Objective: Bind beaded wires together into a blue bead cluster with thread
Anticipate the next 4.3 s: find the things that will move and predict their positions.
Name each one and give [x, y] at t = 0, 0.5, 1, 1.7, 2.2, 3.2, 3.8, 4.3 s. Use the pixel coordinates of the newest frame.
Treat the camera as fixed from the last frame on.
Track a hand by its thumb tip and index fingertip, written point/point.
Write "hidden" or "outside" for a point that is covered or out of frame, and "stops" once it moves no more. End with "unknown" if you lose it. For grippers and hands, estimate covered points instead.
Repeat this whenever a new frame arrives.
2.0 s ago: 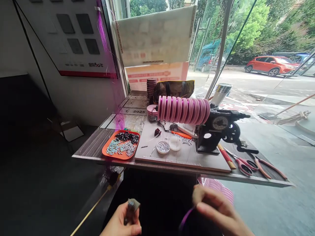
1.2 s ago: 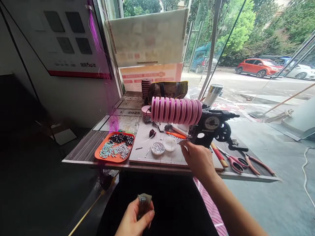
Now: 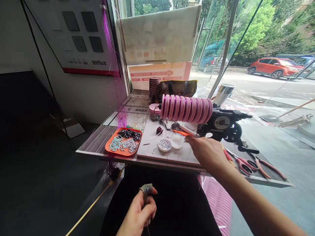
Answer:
blue bead cluster on wires: [146, 192] [146, 192] [147, 192] [151, 192] [150, 193] [151, 196] [152, 197] [132, 194]
thin pink thread: hidden hidden [203, 170] [165, 197] [163, 200] [162, 194] [164, 201] hidden
left hand: [155, 203]/[155, 194] [155, 203]/[155, 194] [154, 197]/[158, 193] [157, 191]/[154, 202] [156, 191]/[155, 203] [159, 195]/[160, 201] [164, 199]/[165, 199] [126, 173]/[124, 191]
right hand: [191, 142]/[186, 141] [190, 140]/[186, 139] [207, 177]/[209, 180] [175, 208]/[177, 218] [173, 210]/[176, 220] [171, 202]/[172, 211] [170, 203]/[166, 195] [172, 208]/[175, 227]

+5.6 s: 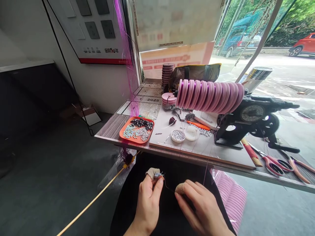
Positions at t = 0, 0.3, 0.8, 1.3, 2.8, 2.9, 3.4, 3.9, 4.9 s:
blue bead cluster on wires: [158, 176] [161, 179] [160, 183] [150, 170] [145, 170] [145, 170] [146, 170] [144, 170] [144, 167]
thin pink thread: [168, 188] [170, 180] [170, 176] hidden [164, 189] [164, 189] [164, 188] [167, 185] [174, 186]
left hand: [162, 176]/[162, 184] [160, 181]/[163, 186] [167, 182]/[170, 185] [158, 168]/[161, 177] [162, 175]/[156, 167] [162, 175]/[155, 166] [162, 174]/[155, 167] [160, 175]/[154, 166] [163, 172]/[151, 162]
right hand: [180, 193]/[178, 201] [180, 186]/[181, 196] [178, 187]/[173, 181] [173, 190]/[172, 201] [175, 190]/[175, 198] [175, 189]/[175, 198] [175, 188]/[175, 198] [176, 187]/[178, 196] [180, 187]/[175, 191]

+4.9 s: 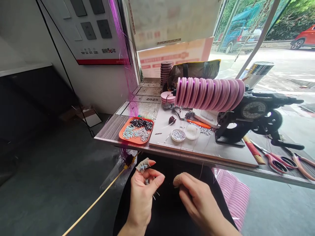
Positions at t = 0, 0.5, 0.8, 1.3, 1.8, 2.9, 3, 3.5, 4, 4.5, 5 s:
blue bead cluster on wires: [144, 168] [154, 172] [157, 174] [160, 176] [161, 177] [144, 161] [157, 169] [160, 172] [160, 174] stops
thin pink thread: [175, 187] [168, 180] [166, 182] [166, 180] [170, 175] [169, 185] [171, 184] [168, 186] [169, 184] [170, 183] [172, 179]
left hand: [164, 173]/[152, 164] [159, 172]/[161, 172] [163, 174]/[160, 185] [166, 177]/[163, 185] [165, 182]/[165, 184] [147, 160]/[148, 162] [160, 169]/[160, 176] [165, 175]/[163, 180] [165, 178]/[164, 180] [166, 180]/[166, 181] [168, 180]/[166, 181]
right hand: [181, 188]/[176, 192] [175, 186]/[177, 194] [175, 188]/[175, 197] [174, 186]/[175, 194] [175, 181]/[178, 191] [181, 193]/[178, 199] [179, 189]/[176, 194] [173, 187]/[174, 196] [173, 187]/[176, 199] [177, 183]/[179, 195] [181, 179]/[181, 190]

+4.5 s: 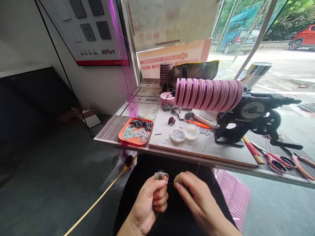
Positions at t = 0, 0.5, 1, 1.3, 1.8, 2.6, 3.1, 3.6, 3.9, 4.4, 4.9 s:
blue bead cluster on wires: [160, 176] [159, 177] [159, 175] [152, 181] [159, 173] [160, 176] [156, 176] [150, 171] [115, 161] [160, 170] [162, 174]
thin pink thread: [170, 184] [172, 179] [171, 182] [170, 183] [169, 186] [170, 172] [172, 177] hidden hidden hidden [171, 184]
left hand: [166, 181]/[165, 182] [168, 181]/[166, 182] [165, 174]/[167, 179] [143, 161]/[142, 172] [165, 174]/[162, 181] [166, 176]/[165, 183] [166, 175]/[165, 177] [158, 170]/[162, 176] [130, 157]/[132, 164] [165, 170]/[164, 179] [168, 174]/[166, 182]
right hand: [177, 183]/[179, 195] [180, 180]/[181, 190] [172, 187]/[171, 187] [176, 196]/[181, 210] [176, 186]/[177, 198] [180, 177]/[181, 186] [181, 181]/[177, 181] [170, 187]/[172, 199] [180, 189]/[189, 207] [196, 163]/[193, 173] [179, 184]/[178, 194]

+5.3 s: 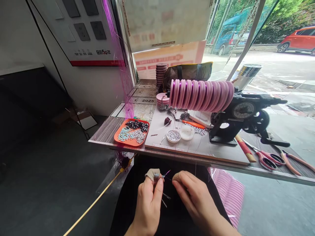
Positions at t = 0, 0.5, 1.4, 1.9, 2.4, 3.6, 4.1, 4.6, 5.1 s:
blue bead cluster on wires: [157, 177] [157, 183] [150, 178] [150, 192] [124, 170] [170, 153] [159, 166] [130, 175] hidden
thin pink thread: [167, 174] [170, 178] [169, 185] hidden hidden hidden hidden hidden hidden
left hand: [164, 181]/[163, 182] [165, 182]/[167, 180] [165, 185]/[163, 176] [161, 198]/[155, 206] [139, 176]/[137, 173] [184, 157]/[184, 168] [174, 168]/[176, 177] [140, 178]/[140, 178] [137, 130]/[139, 132]
right hand: [176, 182]/[176, 192] [176, 180]/[178, 191] [177, 186]/[176, 193] [181, 191]/[179, 191] [197, 140]/[191, 143] [202, 151]/[192, 149] [196, 143]/[187, 141] [152, 196]/[159, 199] [158, 191]/[164, 198]

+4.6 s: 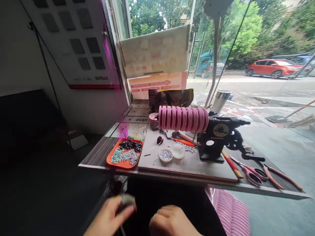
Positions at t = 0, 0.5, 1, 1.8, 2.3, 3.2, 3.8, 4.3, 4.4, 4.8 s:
blue bead cluster on wires: [125, 203] hidden hidden [123, 176] [136, 198] [146, 222] [153, 212] [138, 205] hidden hidden
thin pink thread: hidden hidden hidden hidden hidden hidden hidden hidden [159, 222] [161, 208]
small black bead piece: hidden hidden hidden [137, 177] [153, 204] [158, 208] hidden hidden hidden hidden
left hand: [135, 207]/[136, 207] [133, 151]/[135, 153] [134, 153]/[137, 153] [137, 179]/[138, 177] [154, 207]/[152, 201] [154, 213]/[160, 205] [161, 214]/[164, 215] [163, 221]/[156, 208] unknown
right hand: [148, 230]/[156, 234] [154, 221]/[161, 231] [154, 222]/[160, 232] [159, 208]/[164, 220] [160, 205]/[169, 218] [162, 204]/[162, 213] [163, 201]/[160, 199] [162, 219]/[156, 206] [166, 224]/[157, 213] [165, 213]/[166, 222]

